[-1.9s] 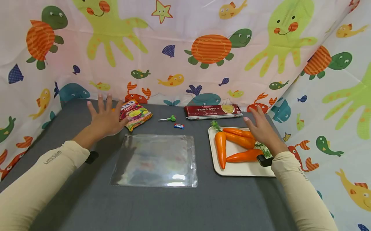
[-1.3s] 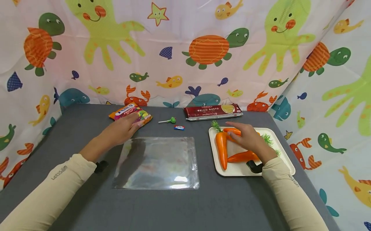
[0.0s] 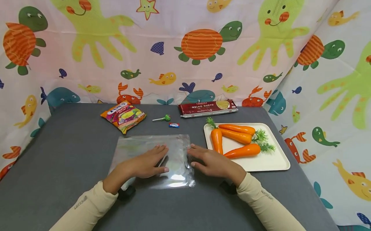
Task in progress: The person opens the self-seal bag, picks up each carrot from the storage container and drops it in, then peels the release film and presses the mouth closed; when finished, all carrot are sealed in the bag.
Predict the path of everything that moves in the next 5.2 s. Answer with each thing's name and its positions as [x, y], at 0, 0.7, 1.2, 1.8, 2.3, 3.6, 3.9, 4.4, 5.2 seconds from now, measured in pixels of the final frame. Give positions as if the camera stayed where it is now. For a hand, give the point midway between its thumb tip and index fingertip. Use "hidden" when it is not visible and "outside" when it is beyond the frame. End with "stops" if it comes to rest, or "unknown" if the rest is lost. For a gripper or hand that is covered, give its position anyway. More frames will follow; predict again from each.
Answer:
right hand: [191, 157] [189, 165] [189, 168] [190, 166] [190, 167] [190, 167] [190, 167] [191, 166] [204, 143]

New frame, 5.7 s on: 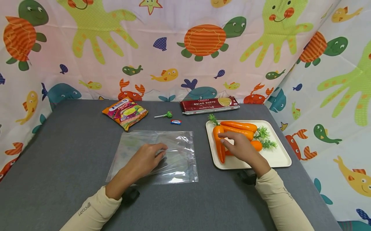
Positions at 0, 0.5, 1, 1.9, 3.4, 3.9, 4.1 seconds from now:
orange carrot with green top: [220, 142] [220, 142] [217, 142] [217, 145] [204, 142] [200, 145] [197, 145]
right hand: [220, 138] [226, 138] [220, 139] [218, 143] [213, 138] [210, 142] [207, 143]

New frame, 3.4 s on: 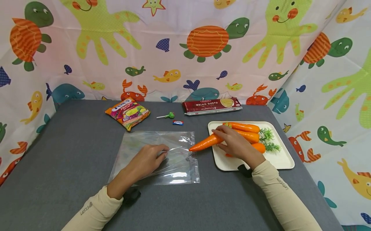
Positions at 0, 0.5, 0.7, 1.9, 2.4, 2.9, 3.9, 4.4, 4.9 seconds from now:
orange carrot with green top: [206, 143] [203, 146] [199, 146] [184, 152] [179, 156] [177, 159] [176, 167] stops
right hand: [215, 139] [212, 143] [209, 143] [191, 148] [189, 148] [188, 152] [189, 156] [199, 151] [217, 144]

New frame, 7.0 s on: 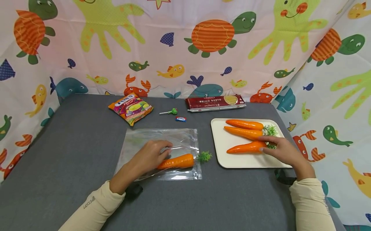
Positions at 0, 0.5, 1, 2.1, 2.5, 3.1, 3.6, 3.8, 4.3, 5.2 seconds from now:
orange carrot with green top: [248, 148] [244, 146] [243, 145] [225, 144] [218, 144] [210, 145] [201, 145] [197, 145] [189, 148] [180, 153]
right hand: [258, 143] [253, 145] [252, 145] [234, 144] [228, 143] [219, 144] [211, 144] [207, 144] [199, 144] [193, 149]

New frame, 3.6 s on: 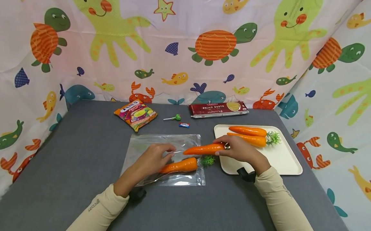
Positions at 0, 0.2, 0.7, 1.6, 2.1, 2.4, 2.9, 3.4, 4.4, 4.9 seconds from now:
orange carrot with green top: [205, 150] [201, 149] [192, 152] [184, 157] [180, 158] [184, 159] stops
left hand: [177, 153] [178, 153] [178, 153] [178, 154] [179, 155] [179, 155] [182, 158] [185, 162] [192, 150] [192, 136]
right hand: [215, 149] [211, 149] [202, 149] [196, 154] [194, 154] [200, 151] [207, 174] [206, 168] [204, 176] [203, 177]

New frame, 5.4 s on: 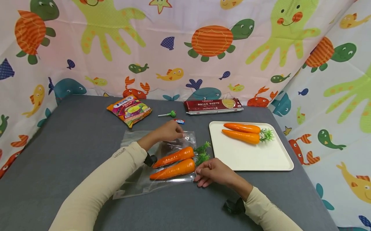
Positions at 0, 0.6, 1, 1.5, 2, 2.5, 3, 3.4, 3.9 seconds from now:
clear self-seal plastic bag: [156, 162] [158, 159] [161, 158] [167, 153] [173, 145] [174, 145] [174, 145] [171, 145] [167, 145]
orange carrot with green top: [176, 170] [175, 165] [179, 163] [186, 157] [192, 146] [193, 149] [193, 152] [192, 152] [188, 153]
orange carrot with green top: [175, 157] [172, 151] [173, 150] [175, 148] [178, 141] [178, 146] [180, 151] [179, 151] [175, 153]
left hand: [186, 136] [180, 122] [176, 118] [173, 111] [169, 109] [164, 111] [162, 117] [161, 118] [158, 116]
right hand: [197, 172] [202, 164] [207, 159] [213, 148] [218, 137] [223, 127] [223, 122] [215, 125] [212, 129]

